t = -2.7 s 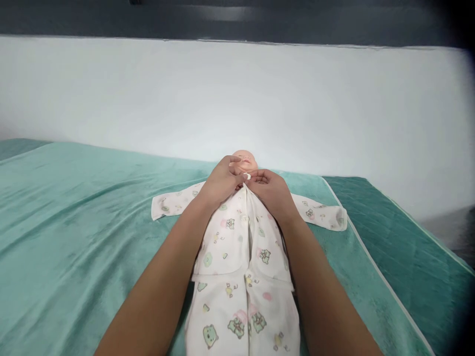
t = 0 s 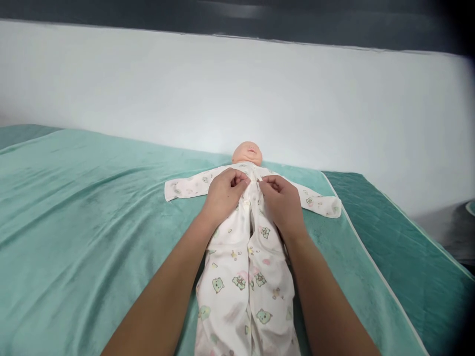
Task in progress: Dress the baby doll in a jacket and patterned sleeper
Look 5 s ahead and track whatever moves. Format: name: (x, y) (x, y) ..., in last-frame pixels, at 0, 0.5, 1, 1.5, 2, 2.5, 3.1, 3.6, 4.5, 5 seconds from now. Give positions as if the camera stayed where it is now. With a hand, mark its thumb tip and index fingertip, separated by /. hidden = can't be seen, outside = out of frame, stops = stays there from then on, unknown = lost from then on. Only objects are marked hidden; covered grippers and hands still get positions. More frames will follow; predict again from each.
left hand: (247, 180)/(247, 183) (250, 178)/(247, 186) (251, 182)/(250, 185) (250, 180)/(251, 183) (254, 181)/(251, 186) (246, 189)/(248, 185) (245, 192)/(244, 195) (245, 187)/(246, 183) (249, 199)/(245, 202) (252, 202)/(247, 205)
right hand: (261, 183)/(259, 184) (257, 184)/(255, 181) (256, 185)/(254, 181) (254, 187)/(254, 181) (250, 190)/(253, 181) (250, 193)/(252, 183) (248, 196)/(246, 184) (247, 194)/(249, 179) (255, 213)/(263, 216) (259, 202)/(261, 210)

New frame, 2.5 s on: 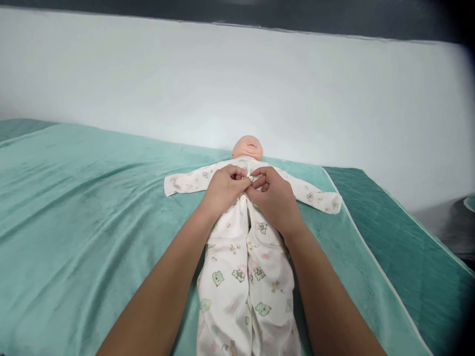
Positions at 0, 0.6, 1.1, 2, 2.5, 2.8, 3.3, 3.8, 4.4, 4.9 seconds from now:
left hand: (246, 183)/(249, 179) (246, 186)/(244, 189) (245, 181)/(246, 177) (250, 192)/(245, 196) (253, 195)/(247, 198) (258, 195)/(253, 196) (257, 194)/(253, 196) (257, 195)/(251, 192) (262, 198)/(257, 195) (257, 199)/(250, 197)
right hand: (250, 188)/(252, 177) (248, 191)/(246, 178) (247, 189)/(249, 173) (256, 207)/(264, 209) (259, 195)/(262, 204) (258, 196)/(259, 198) (259, 203)/(257, 195) (257, 207)/(254, 194) (252, 210)/(253, 198) (257, 205)/(252, 197)

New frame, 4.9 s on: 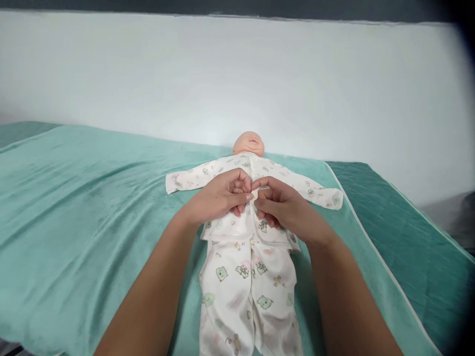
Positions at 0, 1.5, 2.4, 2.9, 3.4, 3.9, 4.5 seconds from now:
left hand: (256, 195)/(249, 193) (260, 192)/(254, 194) (246, 171)/(258, 156) (242, 173)/(256, 157) (243, 173)/(257, 165) (244, 170)/(254, 162) (199, 188)/(205, 169)
right hand: (257, 202)/(251, 193) (262, 193)/(255, 191) (257, 174)/(254, 159) (256, 170)/(252, 160) (258, 167)/(254, 157) (258, 169)/(257, 159) (290, 187)/(296, 175)

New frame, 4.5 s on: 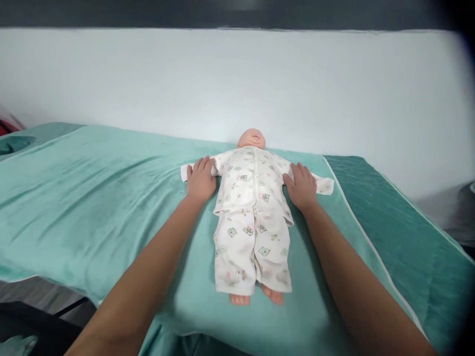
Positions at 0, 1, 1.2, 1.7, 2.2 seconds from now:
left hand: (209, 176)/(213, 160) (192, 196)/(195, 181) (217, 221)/(221, 210) (222, 286)/(228, 272) (215, 310)/(227, 310)
right hand: (287, 175)/(292, 165) (298, 212)/(301, 196) (288, 238)/(283, 222) (287, 300)/(283, 284) (297, 316)/(294, 309)

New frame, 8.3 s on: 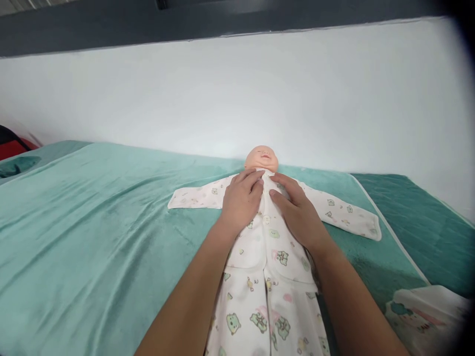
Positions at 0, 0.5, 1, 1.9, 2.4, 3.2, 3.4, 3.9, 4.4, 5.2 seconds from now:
left hand: (260, 181)/(267, 172) (259, 182)/(269, 173) (260, 182)/(272, 176) (266, 194)/(270, 190) (260, 191)/(271, 190) (257, 193)/(276, 191) (255, 196)/(276, 199) (268, 214)/(270, 220) (271, 215)/(271, 221) (267, 213)/(269, 223)
right hand: (274, 191)/(270, 179) (274, 191)/(266, 179) (273, 191)/(274, 176) (276, 191)/(270, 193) (272, 196)/(270, 195) (277, 192)/(276, 193) (284, 188)/(279, 193) (275, 220)/(275, 223) (272, 222)/(272, 223) (275, 224)/(274, 228)

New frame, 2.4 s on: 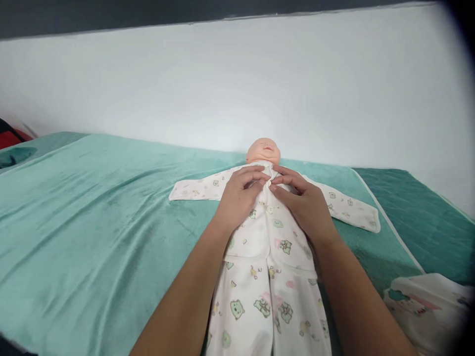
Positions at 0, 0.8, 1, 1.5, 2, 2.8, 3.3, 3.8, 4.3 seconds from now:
left hand: (263, 182)/(275, 181) (259, 184)/(279, 182) (258, 186)/(279, 189) (271, 203)/(273, 210) (274, 204)/(274, 211) (271, 203)/(272, 213) (270, 205)/(272, 216) (277, 213)/(274, 210) (277, 209)/(275, 211)
right hand: (275, 187)/(272, 185) (280, 183)/(279, 183) (287, 178)/(282, 184) (278, 209)/(277, 212) (275, 212)/(275, 213) (278, 214)/(277, 217) (278, 213)/(280, 215) (281, 211)/(285, 215) (280, 211)/(284, 215)

